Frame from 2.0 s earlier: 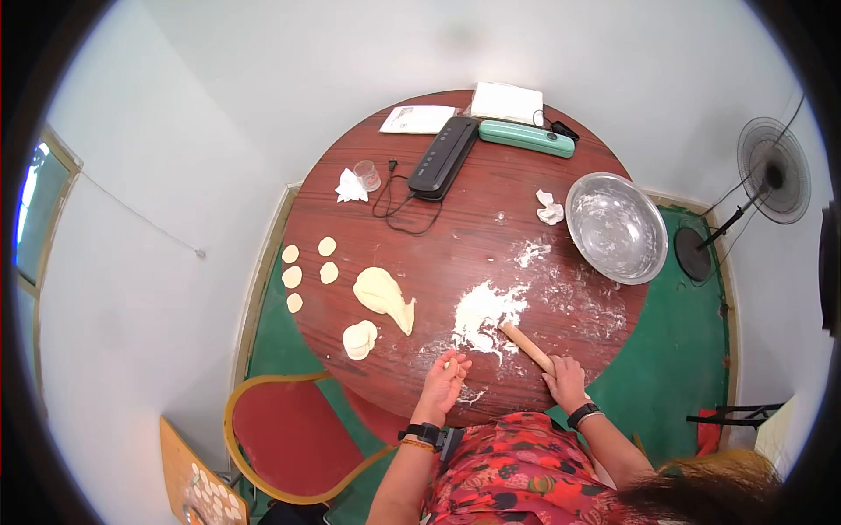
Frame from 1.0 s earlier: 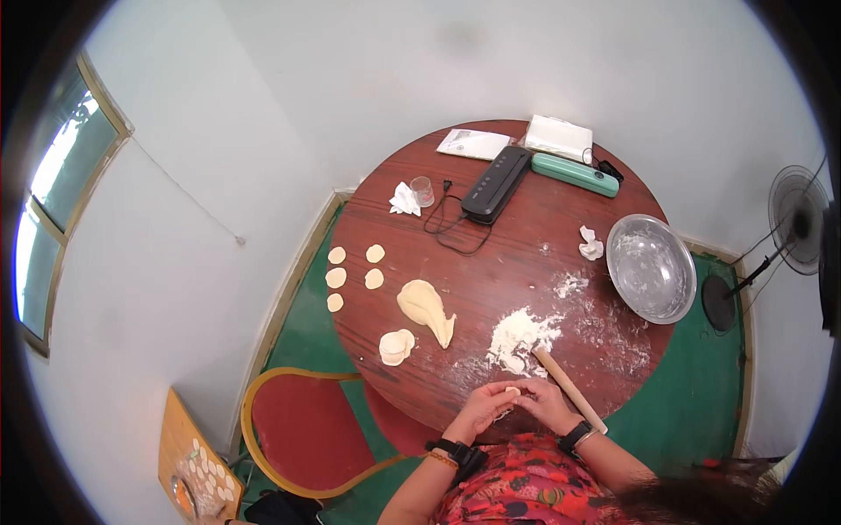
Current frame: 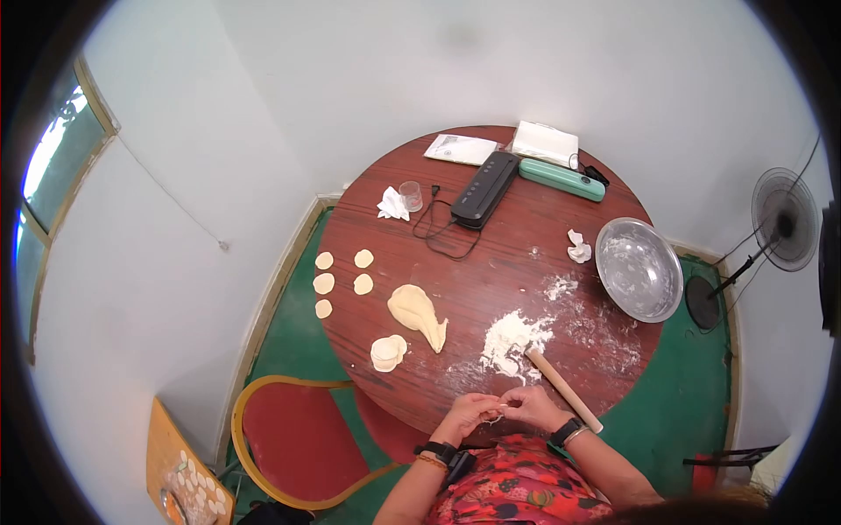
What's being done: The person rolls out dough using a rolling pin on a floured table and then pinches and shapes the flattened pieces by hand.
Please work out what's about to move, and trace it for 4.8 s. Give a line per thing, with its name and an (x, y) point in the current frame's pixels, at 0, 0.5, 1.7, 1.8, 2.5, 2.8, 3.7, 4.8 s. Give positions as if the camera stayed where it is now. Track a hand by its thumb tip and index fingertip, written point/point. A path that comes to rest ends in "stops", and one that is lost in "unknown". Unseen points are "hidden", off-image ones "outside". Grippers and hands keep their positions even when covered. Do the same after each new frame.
dough piece (dumpling wrapper): (501, 404) (480, 415) (428, 414) (430, 415) (475, 397) hidden hidden (513, 403)
tiny dough scrap: hidden hidden (486, 369) (480, 362) (465, 341) stops
left hand: (496, 402)/(496, 400) (483, 406)/(481, 403) (425, 396)/(429, 390) (428, 396)/(428, 388) (471, 375)/(477, 368) (476, 359)/(498, 363) (484, 358)/(507, 359) (499, 410)/(510, 393)
right hand: (501, 410)/(500, 404) (487, 415)/(487, 412) (485, 376)/(485, 369) (478, 366)/(477, 359) (482, 393)/(485, 374) (479, 406)/(489, 377) (508, 406)/(511, 376) (527, 394)/(529, 387)

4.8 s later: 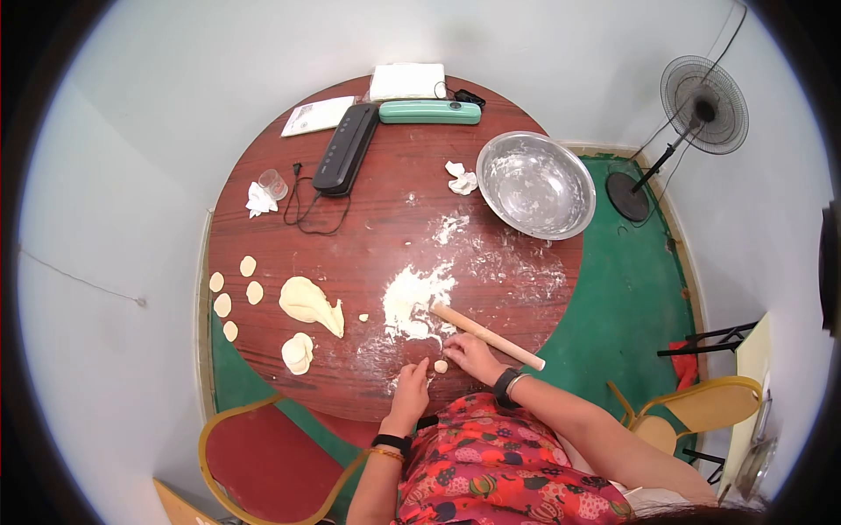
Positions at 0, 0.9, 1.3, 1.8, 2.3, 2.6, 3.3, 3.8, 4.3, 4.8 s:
wooden rolling pin: (489, 337) (475, 371) (473, 361) (473, 348) (472, 350) (496, 341) (503, 346) (508, 349) (477, 359) (470, 362)
dough piece (dumpling wrapper): (440, 366) (440, 366) (440, 366) (440, 366) (440, 366) (438, 359) (416, 331) (424, 344) (433, 359) (433, 359)
left hand: (423, 378)/(426, 358) (426, 374)/(418, 350) (426, 368)/(413, 343) (422, 341)/(406, 318) (419, 349)/(410, 331) (434, 358)/(423, 346) (418, 344)/(416, 342) (427, 345)/(428, 346) (413, 365)/(407, 354) (419, 360)/(413, 355)
right hand: (445, 354)/(446, 345) (475, 379)/(465, 361) (471, 365)/(466, 342) (467, 344)/(461, 322) (472, 357)/(466, 342) (491, 350)/(494, 334) (499, 355)/(503, 338) (504, 358)/(508, 342) (473, 370)/(471, 352) (470, 365)/(462, 343)

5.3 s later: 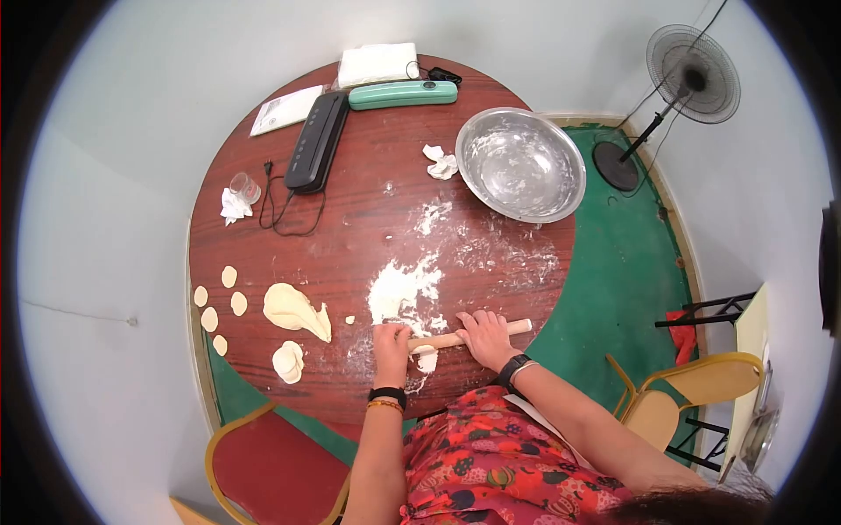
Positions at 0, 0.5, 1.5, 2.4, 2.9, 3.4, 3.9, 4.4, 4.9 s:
wooden rolling pin: (463, 337) (461, 348) (466, 351) (458, 339) (460, 356) (452, 332) (463, 321) (460, 343) (446, 359)
dough piece (dumpling wrapper): (424, 354) (419, 355) (420, 356) (420, 356) (420, 356) (420, 356) (417, 350) (405, 363) (403, 363)
left hand: (407, 330)/(403, 331) (417, 362)/(411, 351) (400, 359)/(392, 357) (410, 340)/(398, 314) (415, 380)/(401, 355) (397, 333)/(376, 312) (414, 348)/(407, 340) (396, 368)/(390, 365) (395, 368)/(378, 351)
right hand: (459, 333)/(460, 314) (460, 357)/(457, 342) (463, 361)/(463, 346) (459, 346)/(451, 325) (464, 361)/(450, 346) (450, 341)/(442, 324) (458, 332)/(458, 313) (457, 353)/(454, 336) (441, 368)/(431, 352)

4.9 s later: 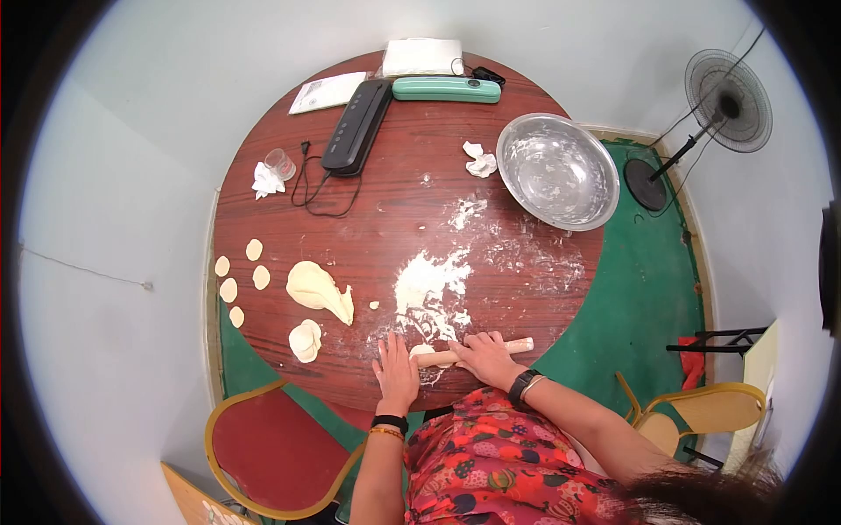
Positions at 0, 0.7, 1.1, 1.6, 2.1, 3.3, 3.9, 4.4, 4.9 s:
wooden rolling pin: (465, 354) (463, 339) (466, 362) (463, 339) (472, 326) (469, 352) (470, 341) (482, 335) (482, 340)
left hand: (413, 358)/(398, 339) (412, 322)/(394, 298) (415, 369)/(399, 345) (405, 329)/(379, 311) (420, 348)/(410, 340) (422, 334)/(406, 309) (404, 321)/(376, 306) (422, 351)/(412, 349) (416, 346)/(420, 346)
right hand: (460, 363)/(452, 345) (470, 341)/(467, 319) (476, 381)/(468, 355) (467, 349)/(461, 323) (474, 338)/(474, 321) (477, 355)/(470, 334) (475, 351)/(473, 334) (483, 347)/(485, 331) (482, 352)/(485, 336)

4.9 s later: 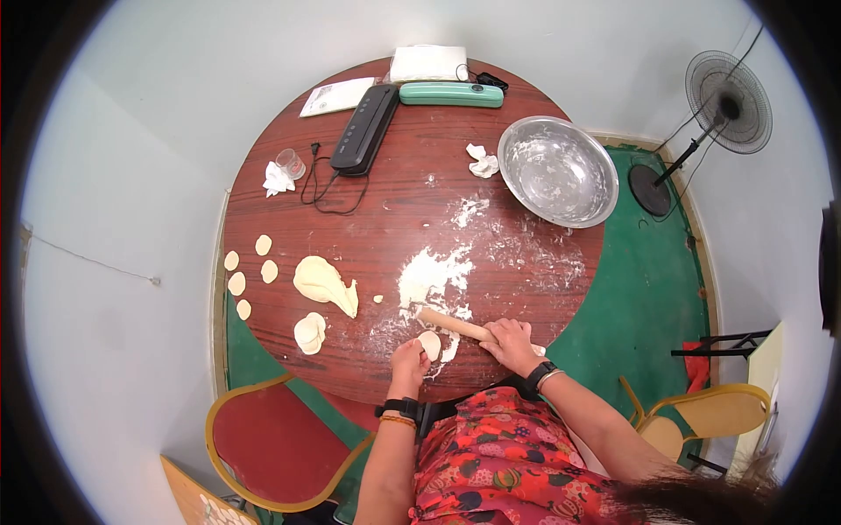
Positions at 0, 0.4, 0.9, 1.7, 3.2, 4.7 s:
dough piece (dumpling wrapper): (428, 345) (425, 337) (431, 349) (431, 349) (424, 328) (432, 349)
left hand: (418, 339)/(422, 340) (417, 335)/(417, 332) (423, 364)/(413, 356) (422, 322)/(405, 301) (423, 327)/(416, 320) (423, 316)/(406, 290)

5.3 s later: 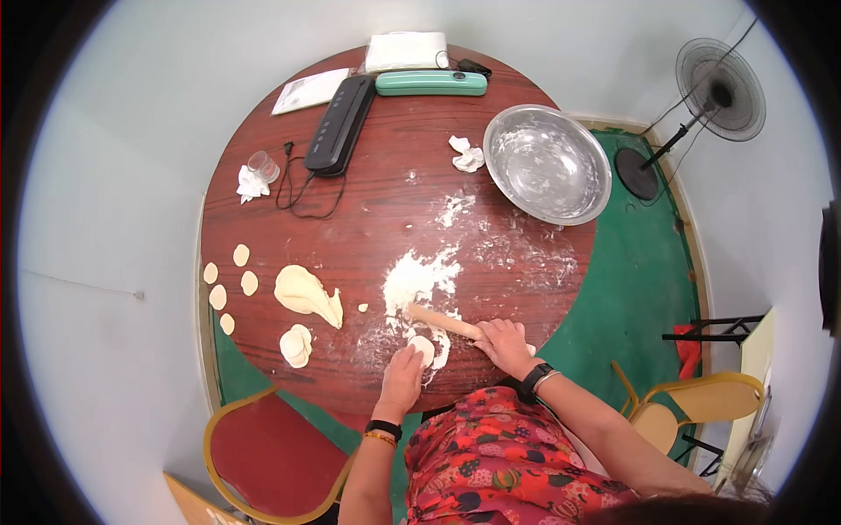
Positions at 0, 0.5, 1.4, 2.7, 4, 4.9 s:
wooden rolling pin: (472, 331) (461, 357) (460, 338) (462, 358) (490, 313) (490, 316)
dough piece (dumpling wrapper): (420, 350) (419, 355) (419, 355) (419, 355) (416, 353) (349, 351)
left hand: (423, 368)/(422, 352) (404, 367)/(387, 352) (406, 310)/(382, 288) (408, 353)/(391, 334) (413, 351)/(400, 351) (335, 347)/(331, 342)
right hand: (478, 345)/(479, 326) (470, 365)/(464, 349) (465, 347)/(460, 328) (470, 366)/(460, 344) (488, 325)/(493, 307) (500, 336)/(504, 313)

